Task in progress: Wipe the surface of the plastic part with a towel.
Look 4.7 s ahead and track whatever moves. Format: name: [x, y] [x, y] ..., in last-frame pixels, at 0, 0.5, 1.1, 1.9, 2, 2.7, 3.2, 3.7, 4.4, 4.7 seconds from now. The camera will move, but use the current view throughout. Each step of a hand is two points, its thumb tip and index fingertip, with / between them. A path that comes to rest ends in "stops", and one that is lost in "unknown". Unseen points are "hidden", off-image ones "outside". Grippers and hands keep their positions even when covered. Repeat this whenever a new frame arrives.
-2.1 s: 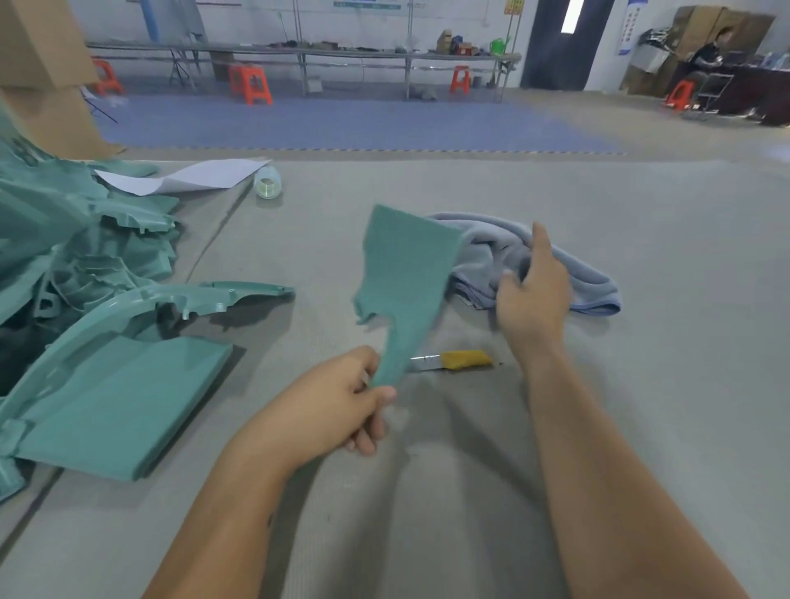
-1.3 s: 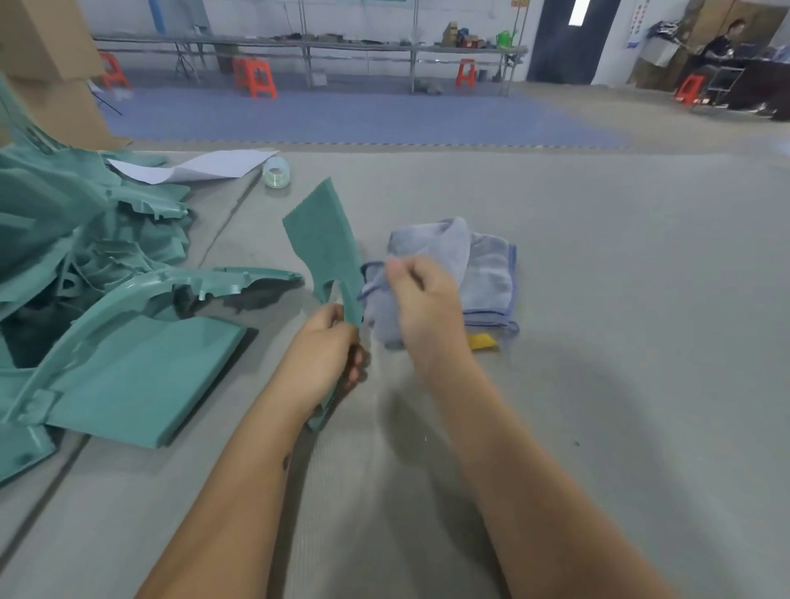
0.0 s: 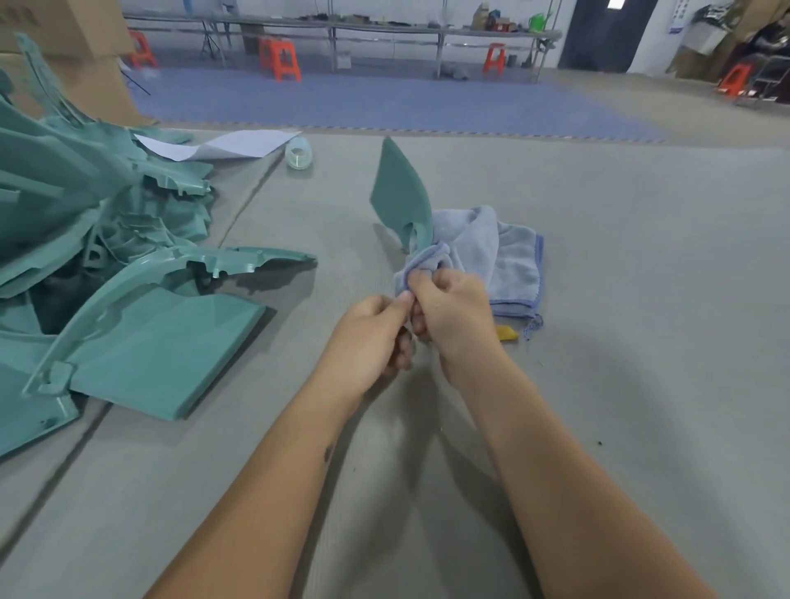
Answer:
teal plastic panel with curved stem: [410, 216] [397, 223] [387, 249] [347, 270] [347, 272] [347, 258] [359, 287] [348, 252] [390, 251] [400, 235]
blue-grey towel: [484, 257] [502, 239] [494, 248] [476, 247] [476, 244] [466, 245] [477, 243] [499, 245] [460, 255] [475, 249]
left hand: [408, 291]/[411, 320] [427, 354]/[399, 358] [426, 322]/[422, 341] [383, 336]/[395, 331] [385, 332]/[391, 326] [384, 328]/[389, 313] [378, 340]/[389, 323] [373, 299]/[372, 295] [402, 319]/[394, 331] [397, 320]/[402, 300]
right hand: [413, 272]/[421, 302] [439, 238]/[459, 263] [418, 261]/[422, 279] [361, 272]/[362, 275] [369, 258]/[369, 261] [356, 285]/[362, 283] [365, 257]/[388, 272] [471, 202]/[458, 214] [444, 211]/[474, 217] [524, 153]/[523, 172]

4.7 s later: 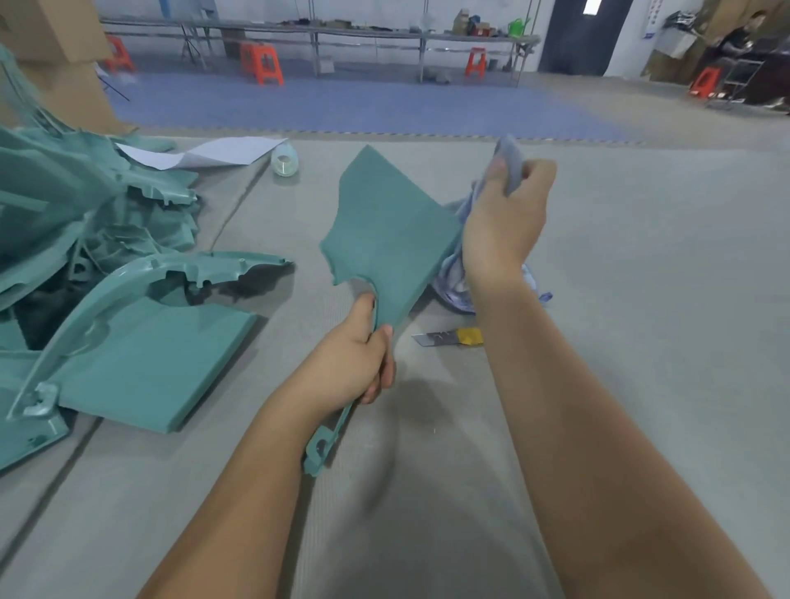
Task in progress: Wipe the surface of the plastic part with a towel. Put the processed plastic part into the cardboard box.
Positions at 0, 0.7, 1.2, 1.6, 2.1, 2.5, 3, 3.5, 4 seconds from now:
teal plastic panel with curved stem: [389, 241] [389, 244] [297, 239] [415, 199] outside outside hidden hidden hidden
blue-grey towel: [462, 253] [513, 279] [480, 263] [523, 319] [523, 319] [523, 319] [523, 319] [523, 319] [452, 269]
left hand: [388, 324]/[392, 304] [376, 314]/[382, 289] [333, 299]/[336, 302] [428, 293]/[442, 284] outside outside outside [517, 336]/[552, 363] [388, 333]/[388, 305]
right hand: [506, 160]/[506, 178] [449, 214]/[434, 214] [421, 269]/[400, 266] [445, 242]/[423, 260] outside outside outside [514, 287]/[505, 303] [398, 303]/[416, 298]

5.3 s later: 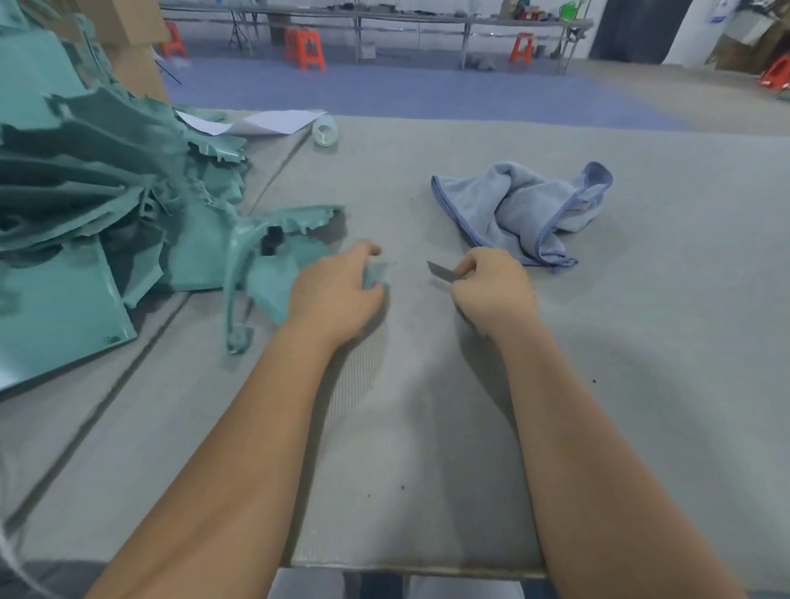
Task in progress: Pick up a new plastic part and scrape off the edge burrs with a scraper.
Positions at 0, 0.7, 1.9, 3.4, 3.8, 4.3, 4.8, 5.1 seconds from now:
yellow-handled scraper knife: [449, 274] [368, 265] [484, 220] [480, 227] [447, 223] [436, 229] [425, 217] [419, 224]
teal plastic panel with curved stem: [286, 278] [332, 289] [336, 124] [452, 190] [408, 180] [368, 171] [361, 162] [373, 165]
narrow L-shaped teal plastic part: [247, 230] [277, 210] hidden [288, 171] [274, 186] stops
left hand: [377, 280]/[377, 250] [257, 247]/[284, 236] [306, 178]/[293, 185] [309, 212]/[324, 212] [410, 234]/[422, 245] [388, 241]/[400, 248] [364, 234]/[379, 251] [362, 243]/[376, 259]
right hand: [470, 287]/[458, 279] [355, 283]/[371, 275] [458, 225]/[463, 226] [459, 237]/[463, 236] [426, 233]/[425, 235] [439, 229]/[421, 233] [430, 221]/[424, 235] [434, 220]/[402, 242]

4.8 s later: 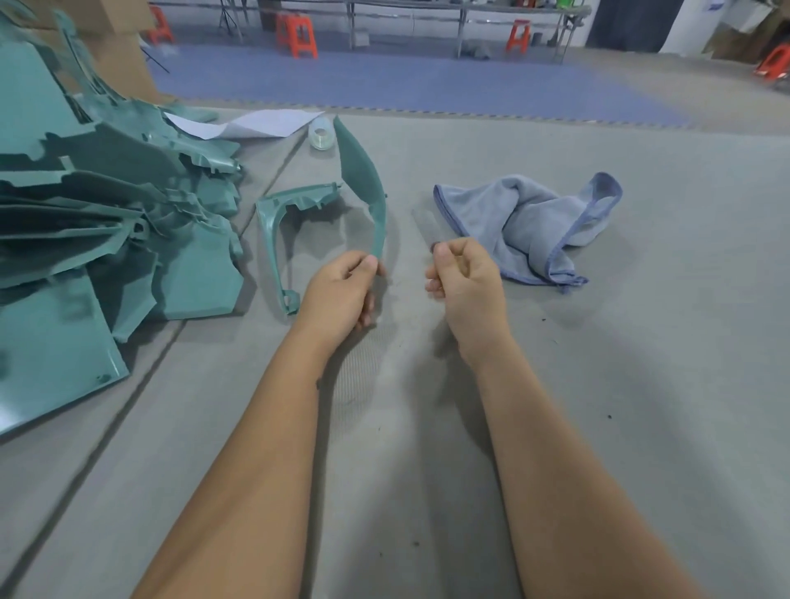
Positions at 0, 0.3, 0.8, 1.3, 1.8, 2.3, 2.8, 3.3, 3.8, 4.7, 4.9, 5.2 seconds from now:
yellow-handled scraper knife: [436, 249] [430, 255] [408, 278] [406, 275] [401, 276] [436, 253] [406, 273] [446, 234] [455, 218] [433, 258] [414, 277] [408, 280]
teal plastic panel with curved stem: [365, 185] [378, 188] [391, 191] [390, 187] [399, 190] [436, 208] [429, 210] [439, 214] [453, 240] [402, 230] stops
left hand: [368, 258]/[384, 276] [366, 267]/[381, 284] [376, 268]/[378, 295] [371, 275]/[389, 291] [375, 276]/[390, 294] [369, 287]/[370, 308] [359, 282]/[358, 300] [355, 286]/[344, 304] [355, 296]/[342, 313] [378, 260]/[379, 287] [378, 269]/[394, 288] [380, 269]/[393, 292]
right hand: [438, 246]/[432, 262] [442, 244]/[409, 268] [411, 263]/[404, 285] [412, 272]/[403, 297] [407, 270]/[405, 296] [442, 251]/[441, 273] [414, 267]/[417, 292] [460, 231]/[471, 258] [471, 219]/[464, 246] [437, 251]/[431, 274] [417, 269]/[420, 293] [413, 270]/[416, 293]

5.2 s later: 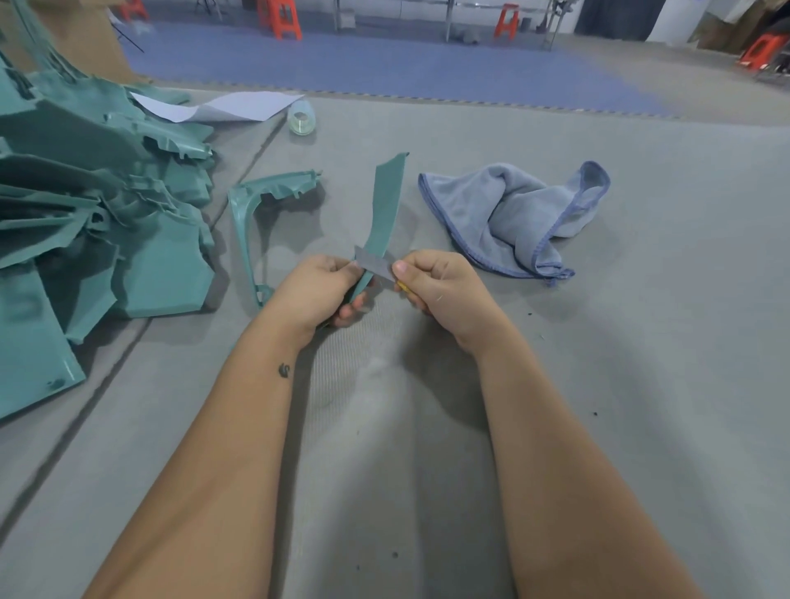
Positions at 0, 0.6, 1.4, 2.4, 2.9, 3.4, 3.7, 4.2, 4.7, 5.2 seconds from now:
yellow-handled scraper knife: [389, 273] [390, 258] [393, 256] [404, 254] [442, 214] [441, 206] [401, 214] [407, 215] [378, 226] [365, 246]
teal plastic panel with curved stem: [384, 216] [382, 214] [385, 212] [390, 218] [400, 229] [400, 225] [396, 244] [394, 229] [396, 206] [391, 213]
left hand: [360, 262]/[373, 286] [358, 258]/[367, 287] [359, 257]/[367, 287] [363, 263]/[367, 293] [365, 268]/[368, 299] [351, 277]/[362, 293] [377, 231]/[392, 276] [365, 245]/[357, 276] [357, 260]/[354, 279] [353, 260]/[332, 288]
right hand: [395, 263]/[397, 287] [399, 251]/[403, 274] [402, 246]/[400, 268] [408, 241]/[410, 270] [450, 206]/[437, 225] [449, 188]/[428, 220] [406, 209]/[403, 235] [413, 209]/[412, 236] [385, 219]/[388, 249] [374, 241]/[387, 271]

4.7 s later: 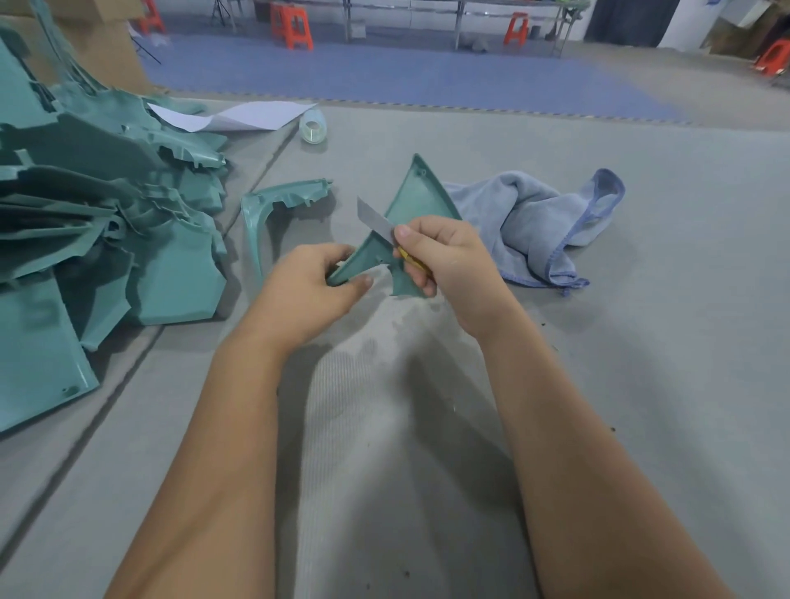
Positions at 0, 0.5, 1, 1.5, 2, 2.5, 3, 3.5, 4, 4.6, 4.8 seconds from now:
yellow-handled scraper knife: [391, 236] [378, 256] [381, 232] [462, 201] [432, 204] [401, 229] [448, 202] [417, 217] [414, 221] [433, 196] [406, 226]
teal plastic panel with curved stem: [410, 216] [404, 223] [417, 207] [428, 237] [418, 226] [416, 213] [418, 240] [417, 256] [415, 259] [426, 253] [420, 259]
left hand: [370, 270]/[366, 288] [365, 269]/[344, 298] [377, 254]/[373, 288] [375, 261]/[354, 295] [389, 246]/[374, 277] [384, 256]/[361, 294] [380, 246]/[372, 284] [379, 251]/[359, 283] [380, 253]/[362, 282] [377, 253]/[357, 283] [377, 255]/[363, 284]
right hand: [398, 229]/[401, 258] [387, 251]/[400, 281] [391, 225]/[412, 258] [470, 199]/[493, 224] [440, 202]/[450, 237] [413, 223]/[427, 250] [458, 183]/[445, 213] [424, 202]/[433, 239] [420, 208]/[432, 243] [437, 185]/[447, 215] [412, 212]/[424, 237]

